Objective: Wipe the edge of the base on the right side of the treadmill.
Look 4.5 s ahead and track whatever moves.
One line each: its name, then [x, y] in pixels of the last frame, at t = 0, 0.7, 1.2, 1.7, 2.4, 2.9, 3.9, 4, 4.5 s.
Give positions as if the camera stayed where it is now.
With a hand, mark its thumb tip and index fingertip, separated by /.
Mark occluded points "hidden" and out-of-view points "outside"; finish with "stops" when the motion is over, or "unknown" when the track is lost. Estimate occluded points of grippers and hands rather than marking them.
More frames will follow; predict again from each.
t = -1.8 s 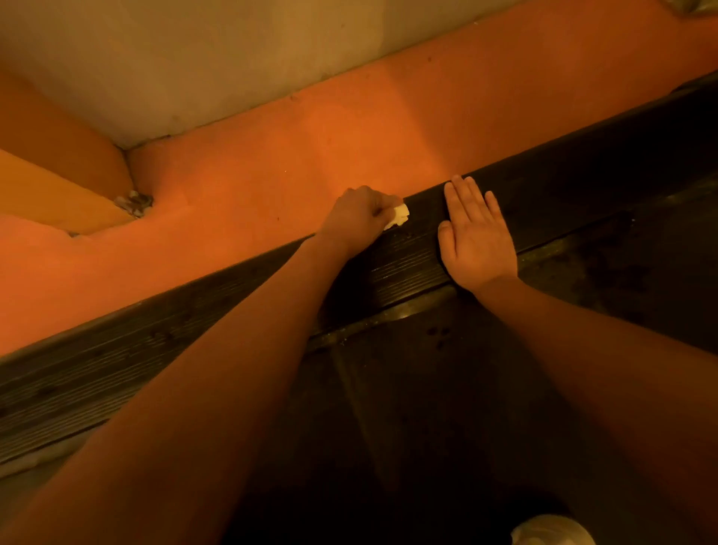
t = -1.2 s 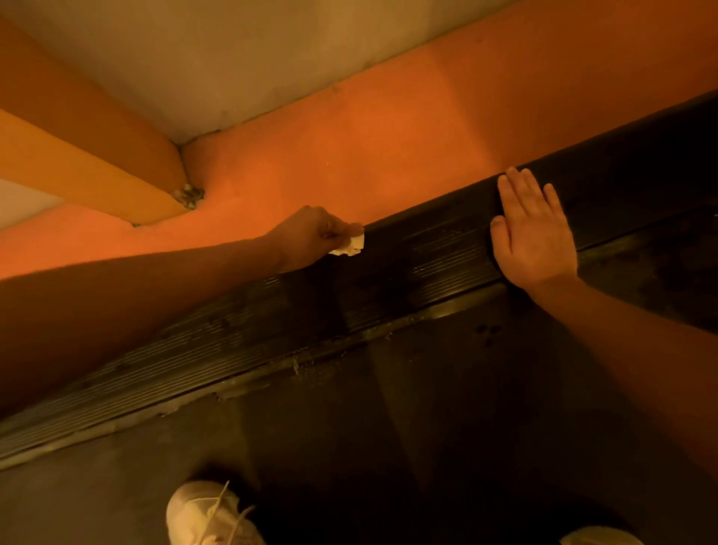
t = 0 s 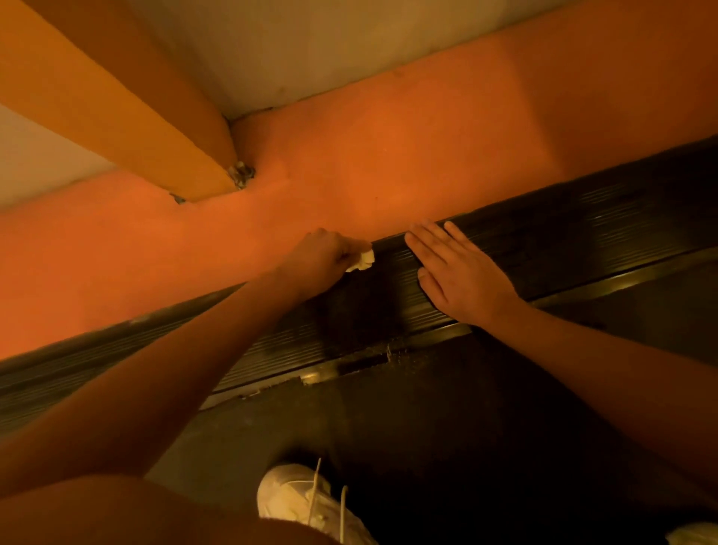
crumpled white wipe: [363, 260] [313, 274] [285, 285] [252, 293] [252, 295] [177, 313] [152, 325] [157, 324] [65, 348]
left hand: [351, 255]/[363, 244] [298, 272]/[312, 261] [270, 285]/[282, 268] [238, 292]/[252, 275] [235, 295]/[249, 280] [155, 322]/[173, 309] [133, 332]/[146, 313] [142, 334]/[154, 311] [46, 360]/[62, 342]
right hand: [422, 268]/[414, 232] [385, 291]/[364, 258] [351, 300]/[334, 269] [351, 298]/[334, 268] [353, 299]/[334, 269] [271, 336]/[251, 309] [218, 353]/[201, 324] [218, 352]/[200, 324] [223, 347]/[207, 324]

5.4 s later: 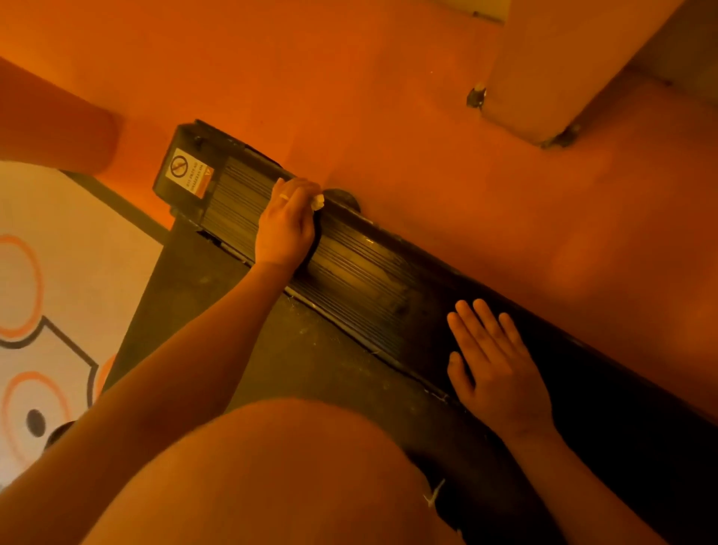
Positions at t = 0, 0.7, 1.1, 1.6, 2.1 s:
crumpled white wipe: [317, 202] [258, 162] [236, 182] [168, 321] [27, 462]
left hand: [304, 203]/[316, 196] [241, 149]/[246, 168] [234, 189]/[233, 174] [169, 323]/[154, 296] [7, 476]/outside
right hand: [460, 351]/[459, 313] [332, 272]/[324, 242] [334, 268]/[323, 240] [328, 274]/[320, 246] [97, 387]/[85, 357]

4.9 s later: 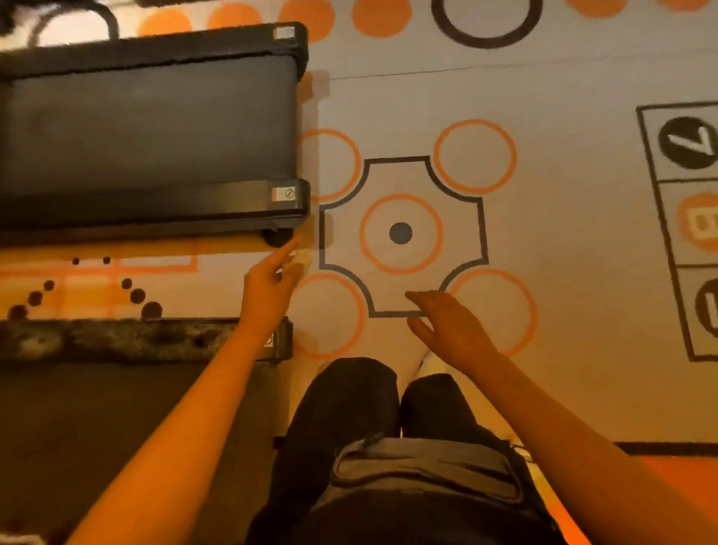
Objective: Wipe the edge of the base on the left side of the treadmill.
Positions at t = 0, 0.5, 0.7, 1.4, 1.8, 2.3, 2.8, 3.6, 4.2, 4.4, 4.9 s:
crumpled white wipe: [300, 261] [174, 348] [136, 396] [134, 419] [176, 409] [240, 368] [249, 359] [266, 348] [274, 351] [274, 337] [279, 352]
left hand: [298, 261]/[294, 238] [169, 351]/[154, 335] [130, 399]/[111, 387] [127, 419]/[125, 433] [176, 407]/[179, 418] [242, 363]/[240, 375] [251, 353]/[251, 363] [267, 345]/[268, 352] [276, 346]/[278, 356] [275, 332]/[276, 343] [279, 351]/[282, 361]
right hand: [411, 319]/[409, 292] [276, 308]/[260, 293] [228, 326]/[212, 317] [108, 323]/[101, 337] [133, 332]/[138, 347] [197, 352]/[201, 365] [211, 352]/[214, 364] [215, 350]/[215, 365] [215, 343]/[215, 362] stops

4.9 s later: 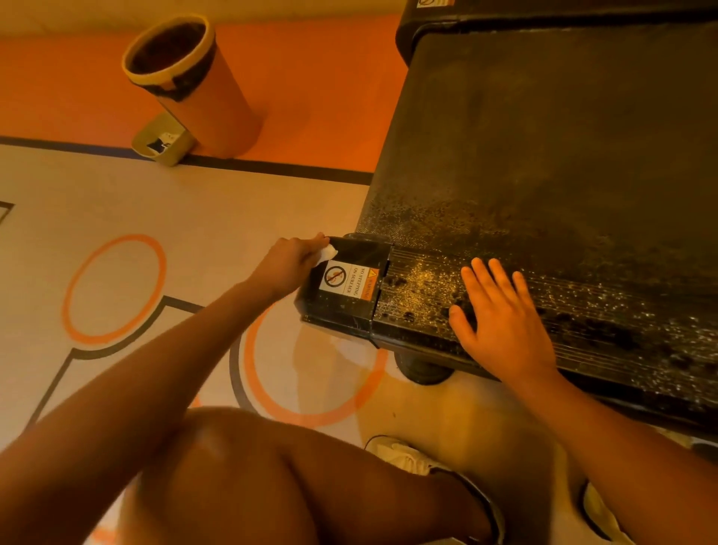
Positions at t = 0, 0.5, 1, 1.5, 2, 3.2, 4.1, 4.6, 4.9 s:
crumpled white wipe: [325, 253] [335, 275] [334, 260] [333, 245] hidden [346, 261] [356, 314] [388, 326] [383, 327]
left hand: [317, 250]/[324, 236] [336, 276]/[332, 259] [299, 280]/[301, 263] [327, 248]/[336, 237] [323, 272]/[327, 256] [344, 264]/[352, 245] [344, 315]/[356, 296] [396, 354]/[419, 330] [376, 338]/[394, 315]

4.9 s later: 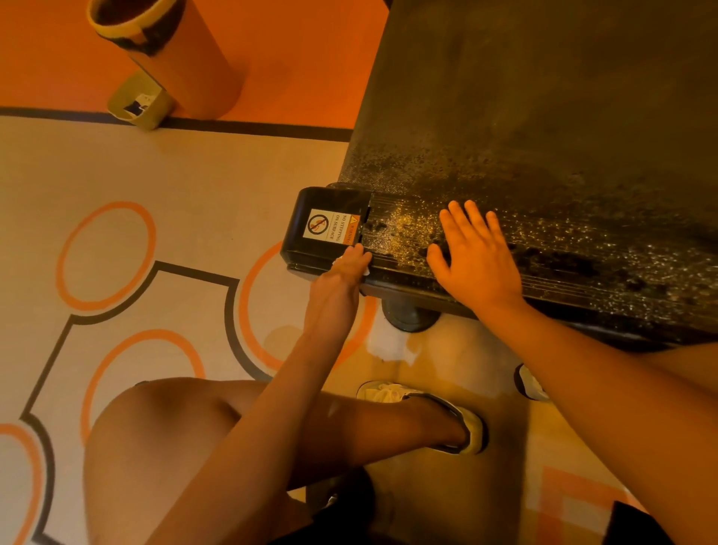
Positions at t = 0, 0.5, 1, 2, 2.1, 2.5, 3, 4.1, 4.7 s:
crumpled white wipe: [363, 269] [397, 277] [438, 290] [479, 275] [491, 278] [492, 283] [343, 254] [408, 204] [439, 205]
left hand: [358, 279]/[374, 256] [388, 283]/[407, 262] [425, 299]/[444, 269] [471, 306]/[496, 274] [474, 309]/[501, 281] [493, 309]/[522, 279] [340, 254]/[348, 238] [407, 202]/[412, 194] [444, 206]/[447, 200]
right hand: [433, 242]/[448, 210] [519, 238]/[529, 207] [539, 258]/[546, 228] stops

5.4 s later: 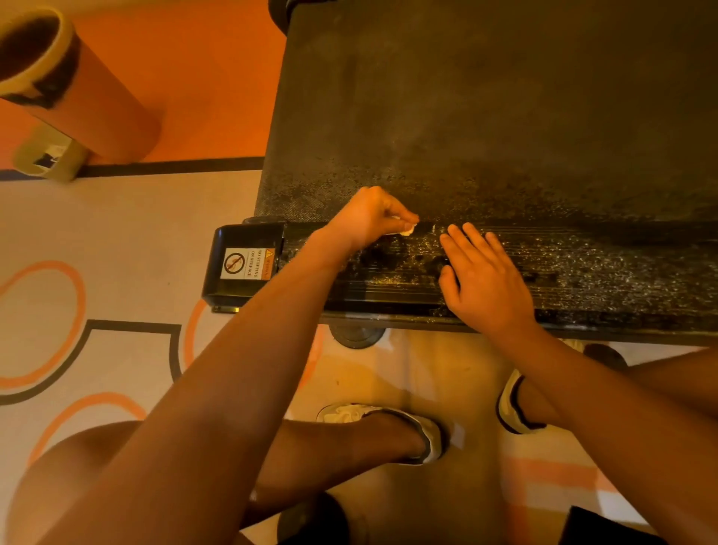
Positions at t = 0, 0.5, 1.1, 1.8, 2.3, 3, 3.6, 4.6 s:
crumpled white wipe: [405, 229] [275, 231] [246, 262] hidden hidden hidden [291, 281] [283, 253]
left hand: [404, 229]/[407, 220] [270, 234]/[276, 220] [262, 277]/[252, 250] [289, 296]/[264, 252] [297, 290]/[277, 250] [294, 281]/[278, 248] [292, 293]/[291, 264] [313, 274]/[297, 242]

